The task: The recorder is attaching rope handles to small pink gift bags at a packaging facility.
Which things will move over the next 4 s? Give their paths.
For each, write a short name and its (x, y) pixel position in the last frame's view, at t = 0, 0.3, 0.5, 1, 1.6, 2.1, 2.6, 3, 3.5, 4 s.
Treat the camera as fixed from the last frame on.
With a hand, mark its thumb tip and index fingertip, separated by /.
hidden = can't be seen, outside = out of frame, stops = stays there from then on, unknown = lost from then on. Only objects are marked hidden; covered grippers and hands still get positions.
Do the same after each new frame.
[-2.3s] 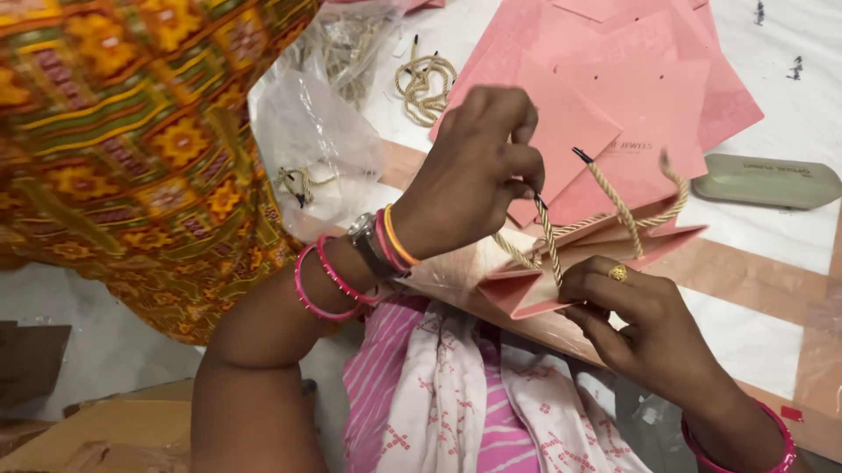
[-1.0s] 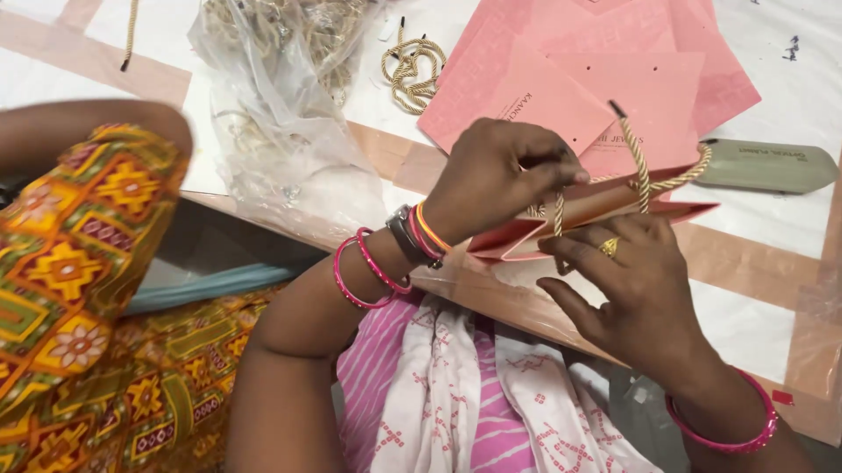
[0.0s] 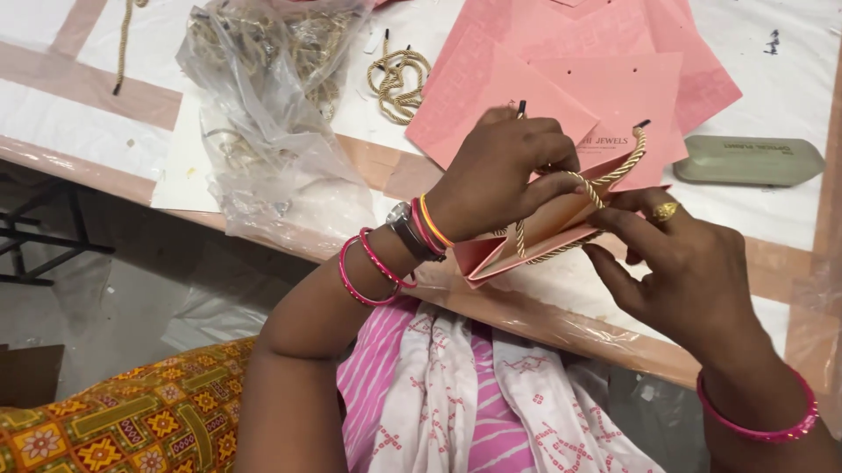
pink gift bag with rope handles: (553, 230) (550, 249) (539, 228) (510, 217) (548, 221) (529, 227) (532, 241) (523, 266) (527, 258) (523, 243)
left hand: (579, 181)/(565, 172) (573, 158)/(559, 141) (477, 210)/(483, 105) (410, 205)/(405, 182) (482, 248)/(475, 179) (496, 222)/(527, 187) (508, 313)/(603, 278) (523, 226)/(525, 156) (513, 225)/(511, 202) (475, 214)/(470, 182)
right hand: (592, 247)/(596, 215) (600, 252)/(596, 232) (588, 223)/(609, 189) (647, 213)/(666, 190) (591, 275)/(601, 251) (572, 283)/(579, 256) (569, 302)/(580, 277) (564, 319)/(567, 300) (624, 222)/(615, 226) (596, 257)/(610, 234)

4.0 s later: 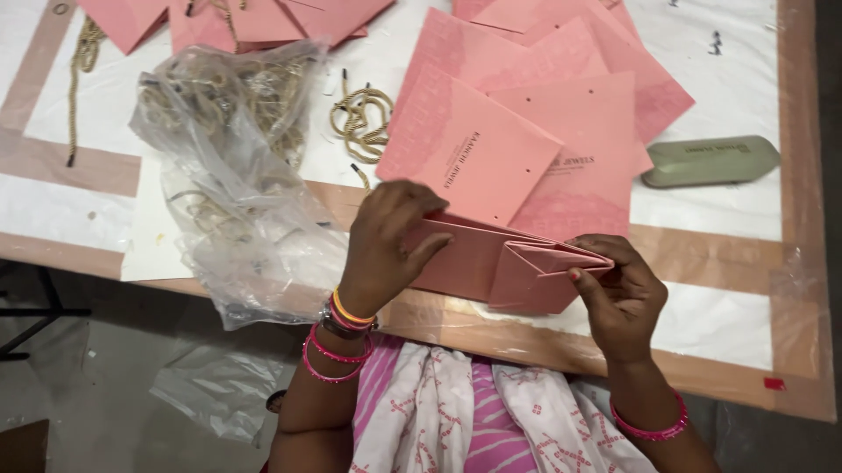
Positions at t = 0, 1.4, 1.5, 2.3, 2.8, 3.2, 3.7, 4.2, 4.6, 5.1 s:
pink gift bag with rope handles: (500, 263) (556, 270) (558, 277) (560, 275) (562, 290) (569, 300) (564, 265) (582, 308) (539, 306) (528, 300)
left hand: (450, 240)/(441, 210) (458, 251)/(458, 216) (464, 251)/(469, 221) (470, 283)/(469, 252) (470, 293)/(472, 282) (467, 299)/(470, 288) (433, 286)/(430, 282) (457, 293)/(458, 285) (435, 267)/(438, 266) (426, 268)/(426, 270)
right hand: (573, 269)/(584, 246) (604, 234)/(659, 217) (589, 239)/(653, 209) (483, 301)/(486, 279) (480, 314)/(482, 295) (646, 295)/(705, 250) (633, 312)/(642, 320) (676, 303)/(713, 288) (639, 281)/(646, 270) (648, 270)/(639, 262)

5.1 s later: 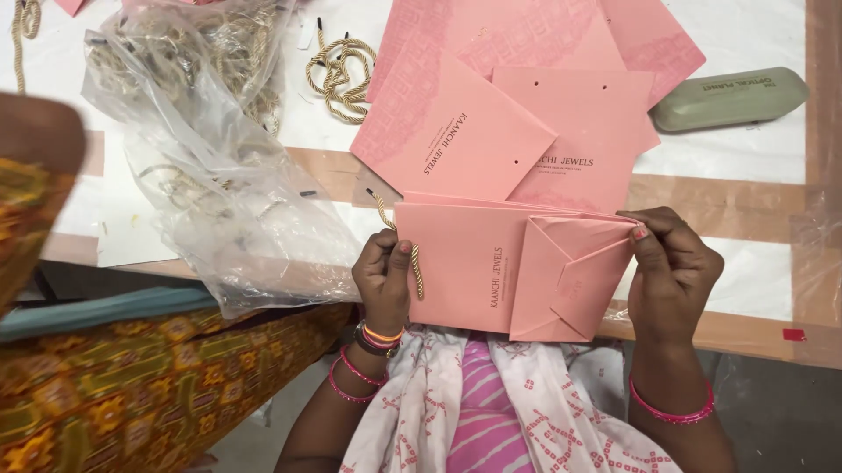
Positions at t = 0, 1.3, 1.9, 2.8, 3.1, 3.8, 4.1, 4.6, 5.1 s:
pink gift bag with rope handles: (513, 269) (545, 200) (508, 169) hidden hidden hidden hidden hidden hidden
pink paper gift bag: (454, 131) (454, 131) (454, 131) (449, 158) (448, 153) (458, 161) (471, 166) (465, 161) (435, 140)
pink paper gift bag: (579, 147) (579, 147) (579, 147) (579, 147) (579, 147) (579, 147) (579, 147) (575, 188) (669, 206)
left hand: (406, 244)/(407, 246) (448, 253)/(453, 233) (399, 234)/(411, 214) (425, 181)/(369, 87) (431, 191)/(356, 105) (454, 263)/(453, 252) (438, 218)/(400, 175) (416, 203)/(412, 185) (435, 219)/(407, 184)
right hand: (636, 229)/(627, 222) (637, 210)/(643, 189) (630, 221)/(636, 181) (581, 224)/(586, 201) (503, 257)/(512, 200) (612, 213)/(628, 188) (589, 223)/(609, 199) (628, 211)/(635, 199) (774, 276)/(755, 276)

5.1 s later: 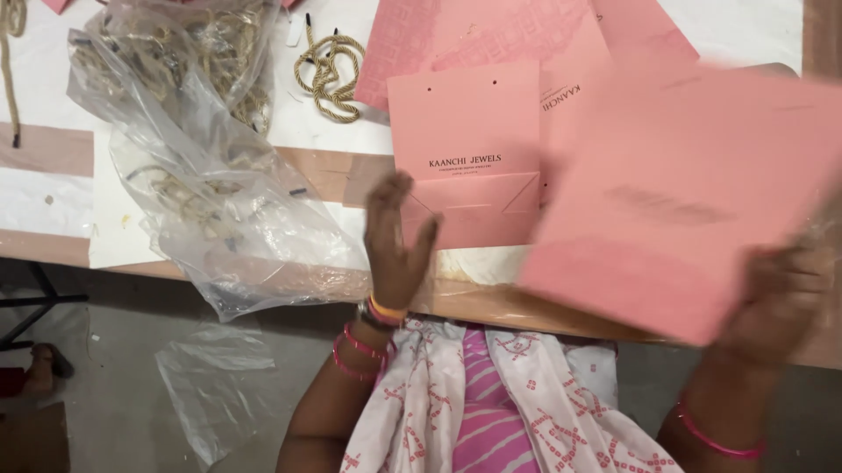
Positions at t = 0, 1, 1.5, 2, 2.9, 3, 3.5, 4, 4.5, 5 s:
pink paper gift bag: (678, 204) (463, 245) (478, 255) (492, 264) (540, 209) (535, 215) (535, 222) (545, 257) outside (19, 198)
left hand: (436, 217)/(407, 181) (430, 264)/(431, 237) (438, 263)/(443, 240) (453, 280)/(454, 248) (532, 324)/(532, 262) (506, 302)/(482, 233) (440, 253)/(408, 192) (459, 299)/(470, 268) (9, 251)/outside (52, 170)/(4, 155)
right hand: (778, 272)/(758, 272) (545, 233)/(546, 217) (551, 209)/(553, 195) (547, 218)/(549, 212) (631, 243)/(610, 207) (632, 236)/(609, 201) (613, 236)/(606, 207) (623, 229)/(612, 211) (607, 219)/(595, 218) (546, 229)/(564, 197)

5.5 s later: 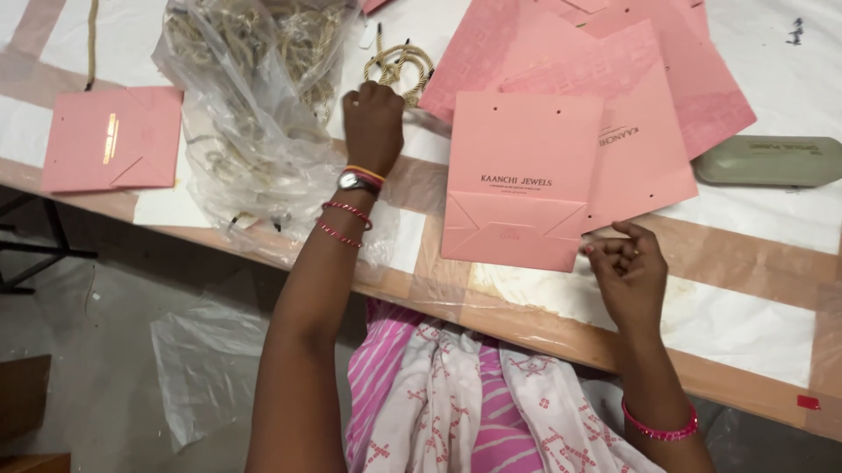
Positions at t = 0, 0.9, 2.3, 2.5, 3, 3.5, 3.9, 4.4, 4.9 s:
pink paper gift bag: (521, 180) (521, 180) (587, 220) (586, 220) (594, 230) (591, 227) (588, 228) (588, 238) (575, 241)
gold rope handle: (392, 87) (608, 359) (567, 327) (567, 326) (587, 327) (588, 335) (606, 321) (585, 332) (609, 284)
left hand: (396, 112)/(401, 109) (543, 234)/(546, 195) (554, 251)/(548, 230) (567, 259)/(551, 241) (547, 294)/(560, 263) (559, 300)/(582, 250) (561, 303)/(592, 253) (570, 323)/(597, 265) (575, 333)/(580, 262)
right hand: (591, 253)/(612, 227) (734, 311)/(695, 283) (587, 242)/(596, 238) (590, 251)/(595, 238) (599, 264)/(610, 259) (608, 268)/(612, 262) (605, 267)/(609, 265) (607, 277)/(618, 284) (607, 288)/(638, 247)

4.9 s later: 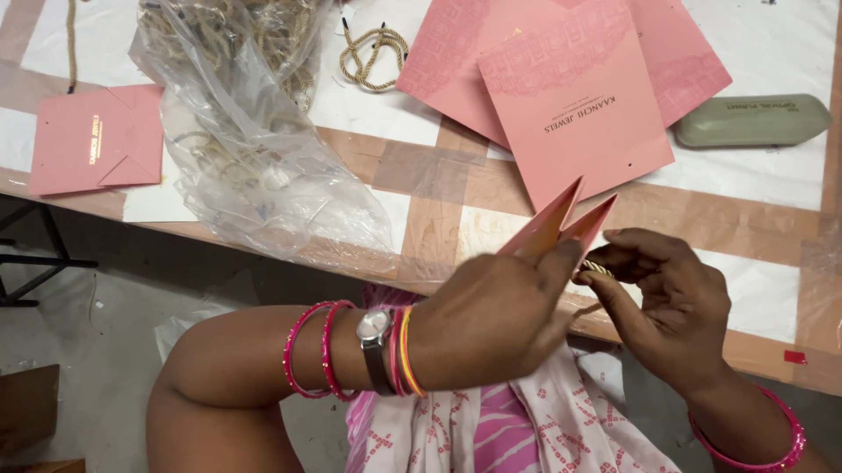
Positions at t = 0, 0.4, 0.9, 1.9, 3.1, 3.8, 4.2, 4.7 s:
pink paper gift bag: (559, 230) (571, 235) (560, 263) (542, 281) (521, 315) (529, 301) (654, 258) (608, 267)
gold rope handle: (595, 271) (568, 334) (564, 328) (554, 252) (565, 277) (553, 249) (676, 243) (626, 281)
left hand: (561, 323)/(563, 251) (552, 294)/(558, 260) (537, 288)/(560, 249) (529, 248)/(537, 231) (537, 265)/(541, 252) (528, 245)/(519, 241) (604, 238)/(610, 215) (613, 197)/(621, 176)
right hand: (593, 275)/(621, 232) (583, 264)/(590, 262) (572, 267)/(577, 265) (558, 250)/(561, 245) (544, 283)/(548, 250) (575, 312)/(571, 281) (667, 194)/(682, 184) (610, 216)/(623, 191)

